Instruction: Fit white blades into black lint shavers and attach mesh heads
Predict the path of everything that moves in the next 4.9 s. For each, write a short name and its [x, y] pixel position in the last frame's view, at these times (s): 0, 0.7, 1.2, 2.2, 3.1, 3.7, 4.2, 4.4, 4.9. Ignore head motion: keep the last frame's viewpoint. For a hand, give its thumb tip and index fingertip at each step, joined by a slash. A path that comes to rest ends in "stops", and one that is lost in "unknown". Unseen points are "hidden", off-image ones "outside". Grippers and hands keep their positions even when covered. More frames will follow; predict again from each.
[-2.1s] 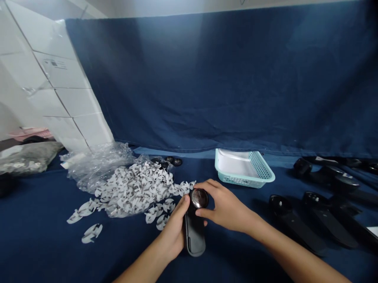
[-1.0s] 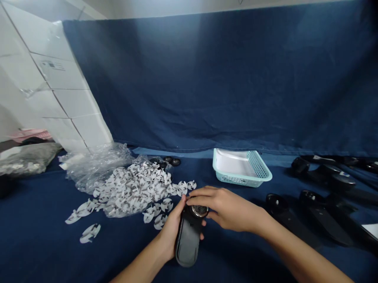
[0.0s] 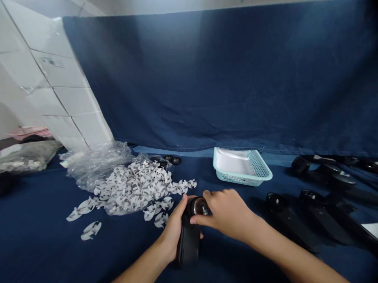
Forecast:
black lint shaver body: [190, 235] [191, 238] [190, 237] [190, 238] [192, 241] [192, 242] [189, 238] [190, 241] [201, 256]
round metal mesh head: [200, 208] [199, 211] [199, 209] [199, 209] [200, 210] [199, 210] [199, 209] [200, 215] [212, 231]
left hand: [187, 195]/[198, 200] [187, 197]/[203, 214] [186, 197]/[199, 205] [187, 199]/[194, 205] [187, 200]/[202, 219] [187, 199]/[201, 218] [187, 197]/[199, 216] [189, 199]/[201, 219] [199, 208]/[214, 232]
right hand: [190, 222]/[209, 206] [206, 226]/[188, 207] [186, 212]/[206, 205] [185, 217]/[202, 210] [190, 215]/[193, 189] [194, 220]/[203, 207] [198, 225]/[200, 203] [199, 229]/[190, 207] [213, 247]/[204, 217]

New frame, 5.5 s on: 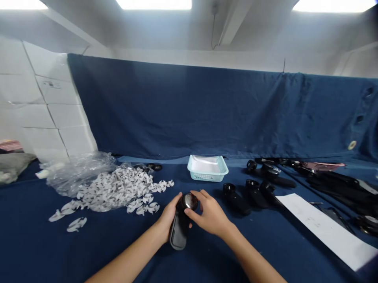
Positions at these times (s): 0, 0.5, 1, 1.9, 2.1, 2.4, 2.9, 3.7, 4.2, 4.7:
black lint shaver body: [180, 224] [181, 224] [180, 226] [182, 234] [182, 233] [184, 234] [179, 227] [161, 218] [154, 210] [153, 201]
round metal mesh head: [190, 201] [193, 202] [192, 206] [193, 210] [194, 210] [194, 210] [185, 204] [170, 193] [166, 197] [163, 183]
left hand: [184, 194]/[191, 208] [186, 192]/[191, 204] [184, 194]/[189, 202] [183, 204]/[187, 210] [184, 205]/[187, 209] [184, 206]/[187, 209] [175, 196]/[193, 214] [160, 191]/[178, 200] [156, 194]/[171, 188] [165, 187]/[164, 179]
right hand: [188, 212]/[190, 194] [191, 211]/[191, 188] [187, 212]/[189, 197] [188, 214]/[191, 209] [188, 211]/[190, 208] [188, 211]/[190, 210] [186, 205]/[185, 200] [165, 185]/[165, 184] [169, 187]/[165, 185] unknown

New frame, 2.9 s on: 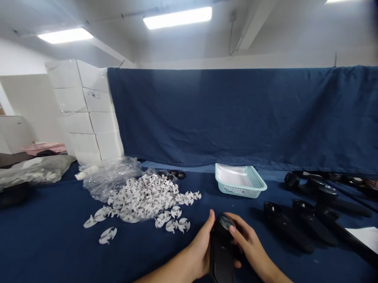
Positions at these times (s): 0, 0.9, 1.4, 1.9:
black lint shaver body: [222, 253] [200, 239] [195, 229] [191, 215]
round metal mesh head: [226, 223] [206, 207] [207, 213] [200, 194]
left hand: [211, 210]/[236, 237] [195, 202]/[217, 217] [197, 209]/[209, 201] [205, 200]/[199, 189]
right hand: [229, 224]/[224, 217] [195, 194]/[194, 192] [197, 197]/[193, 194] unknown

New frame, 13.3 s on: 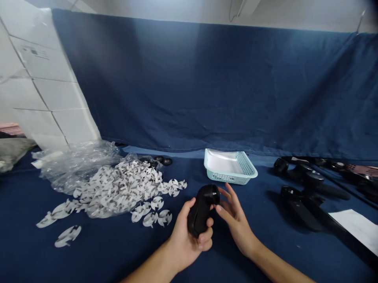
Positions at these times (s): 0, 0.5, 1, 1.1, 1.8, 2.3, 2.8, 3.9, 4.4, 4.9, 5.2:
black lint shaver body: [201, 211] [206, 220] [204, 214] [205, 215] [205, 214] [205, 214] [205, 213] [210, 208] [209, 206] [211, 208] [209, 206]
left hand: [195, 199]/[212, 212] [199, 199]/[218, 214] [200, 198]/[212, 206] [201, 199]/[213, 208] [202, 198]/[216, 211] [202, 197]/[217, 211] [202, 197]/[217, 213] [215, 213]/[211, 202] [211, 206]/[210, 203] [215, 215]/[210, 201] [211, 209]/[208, 201]
right hand: [221, 206]/[226, 185] [219, 211]/[220, 190] [217, 214]/[216, 198] [217, 213]/[216, 200] [219, 211]/[217, 199] [219, 211]/[216, 197] [221, 210]/[218, 195] [229, 209]/[226, 212] [226, 208]/[223, 206] [229, 208]/[224, 212] [227, 208]/[222, 207]

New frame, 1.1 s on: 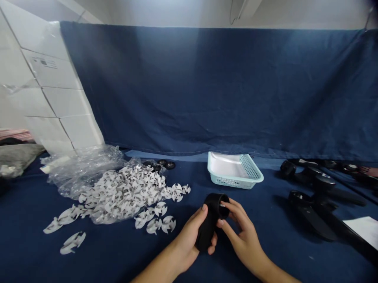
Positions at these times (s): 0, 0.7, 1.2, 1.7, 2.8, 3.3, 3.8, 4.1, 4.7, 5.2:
black lint shaver body: [210, 222] [210, 221] [210, 221] [210, 220] [215, 215] [214, 212] [216, 215] [214, 212] [213, 214] [217, 216]
left hand: [205, 205]/[218, 214] [206, 204]/[221, 218] [206, 203]/[222, 218] [206, 203]/[223, 220] [221, 220]/[216, 208] [216, 213]/[215, 209] [220, 222]/[215, 207] [217, 216]/[212, 207] [218, 218]/[214, 207] [222, 226]/[214, 204]
right hand: [222, 220]/[221, 206] [225, 218]/[223, 205] [225, 218]/[221, 203] [227, 217]/[223, 201] [235, 216]/[232, 220] [232, 215]/[228, 212] [235, 215]/[230, 219] [233, 214]/[227, 214] stops

